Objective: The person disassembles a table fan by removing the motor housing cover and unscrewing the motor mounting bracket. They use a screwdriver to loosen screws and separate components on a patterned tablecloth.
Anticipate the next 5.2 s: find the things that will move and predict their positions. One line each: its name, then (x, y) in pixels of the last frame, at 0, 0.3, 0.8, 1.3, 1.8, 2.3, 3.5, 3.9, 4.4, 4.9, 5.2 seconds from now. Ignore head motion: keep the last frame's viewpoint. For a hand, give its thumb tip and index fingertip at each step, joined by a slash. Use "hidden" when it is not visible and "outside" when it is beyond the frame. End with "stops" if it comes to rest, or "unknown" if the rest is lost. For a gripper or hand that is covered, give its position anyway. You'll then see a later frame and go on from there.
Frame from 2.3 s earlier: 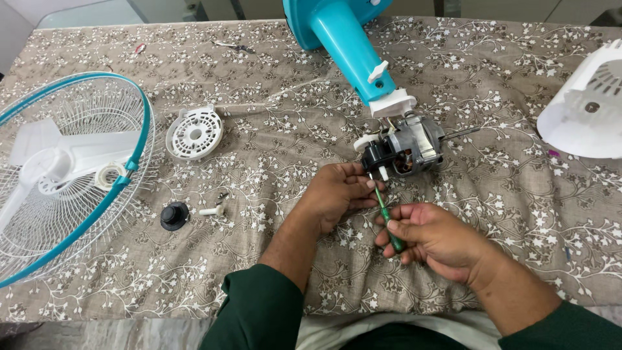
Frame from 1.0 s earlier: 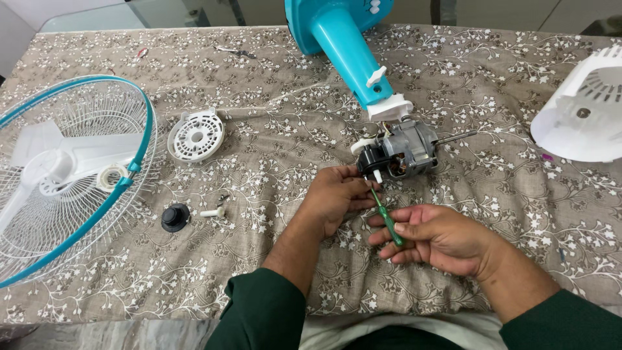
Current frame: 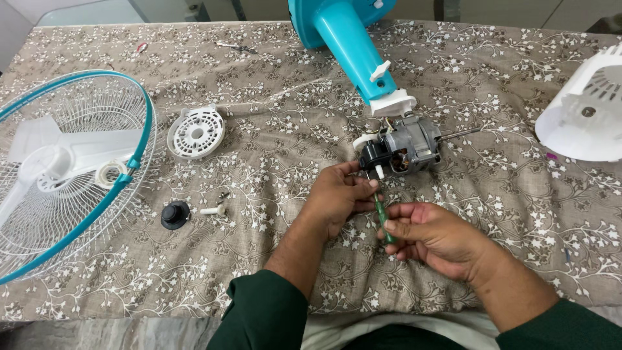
left hand: (374, 183)/(367, 164) (373, 182)/(365, 163) (377, 186)/(371, 168) (377, 190)/(372, 165) (375, 188)/(365, 159) (383, 191)/(369, 164) (387, 196)/(362, 158) (388, 197)/(357, 158) (384, 197)/(361, 159) (382, 188)/(360, 157) (378, 186)/(358, 155)

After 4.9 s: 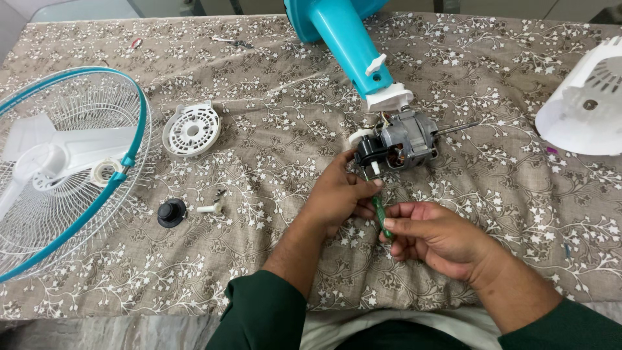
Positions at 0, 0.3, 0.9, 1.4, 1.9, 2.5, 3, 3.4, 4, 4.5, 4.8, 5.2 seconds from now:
left hand: (379, 184)/(357, 153) (375, 181)/(355, 150) (386, 191)/(363, 177) (386, 191)/(365, 179) (387, 192)/(364, 178) (390, 188)/(369, 183) (388, 189)/(373, 187) (380, 186)/(379, 188) (380, 185)/(377, 193) (378, 191)/(382, 191) stops

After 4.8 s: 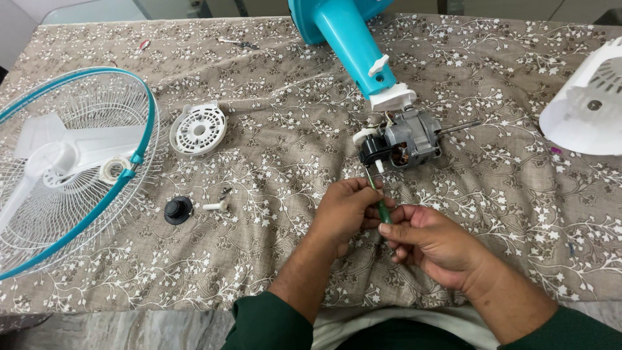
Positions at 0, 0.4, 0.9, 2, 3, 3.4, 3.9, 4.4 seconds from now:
right hand: (386, 227)/(387, 225) (386, 226)/(387, 225) (389, 224)/(379, 225) (398, 210)/(390, 213) (398, 214)/(390, 213) (394, 222)/(389, 222) (395, 221)/(386, 222) (399, 218)/(383, 222)

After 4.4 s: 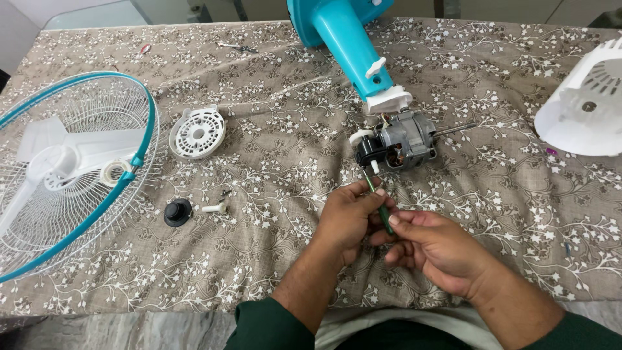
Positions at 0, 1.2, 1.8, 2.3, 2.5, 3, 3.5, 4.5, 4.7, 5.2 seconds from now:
green screwdriver: (382, 207) (383, 201) (444, 192) (464, 168) (460, 169) (455, 171) (450, 170) (382, 214) (381, 213) (383, 208)
left hand: (380, 189)/(385, 187) (375, 188)/(385, 184) (366, 171)/(371, 178) (365, 153)/(382, 171) (365, 156)/(383, 171) (367, 163)/(378, 168) (358, 167)/(355, 152) (359, 168)/(359, 165) stops
right hand: (398, 218)/(381, 223) (399, 209)/(391, 215) (429, 212)/(425, 206) (447, 178)/(449, 174) (444, 178)/(446, 176) (442, 181)/(443, 180) (436, 177)/(446, 172) (382, 214)/(373, 221) (384, 204)/(370, 211) (388, 204)/(371, 210)

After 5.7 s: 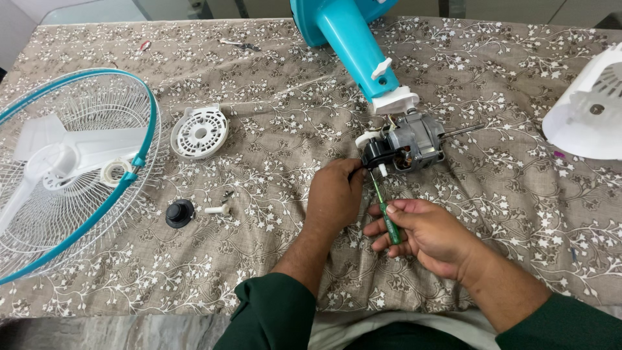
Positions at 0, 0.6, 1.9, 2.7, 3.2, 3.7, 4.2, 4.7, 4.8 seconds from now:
right hand: (391, 206)/(374, 213) (391, 212)/(373, 208) (396, 213)/(382, 206) (391, 219)/(384, 209) (392, 217)/(385, 206) (391, 217)/(383, 208) (390, 218)/(382, 208) (397, 213)/(382, 207) (398, 214)/(383, 207)

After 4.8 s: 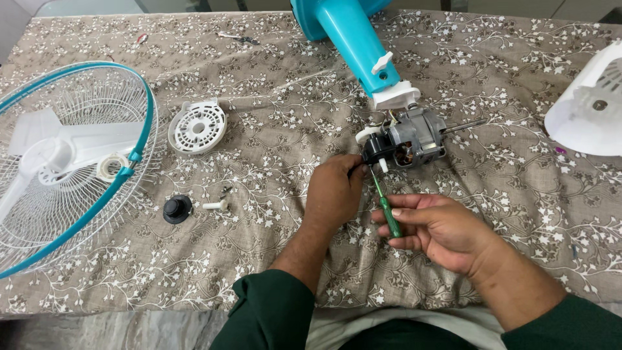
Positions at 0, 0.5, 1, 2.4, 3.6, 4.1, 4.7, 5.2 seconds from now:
green screwdriver: (385, 203) (386, 202) (387, 202) (391, 201) (395, 190) (401, 198) (407, 191) (421, 183)
right hand: (399, 211)/(384, 204) (396, 209)/(383, 200) (395, 213)/(386, 200) (396, 203)/(381, 192) (393, 194)/(395, 188) (404, 189)/(390, 191) (395, 195)/(397, 180) (402, 189)/(416, 176)

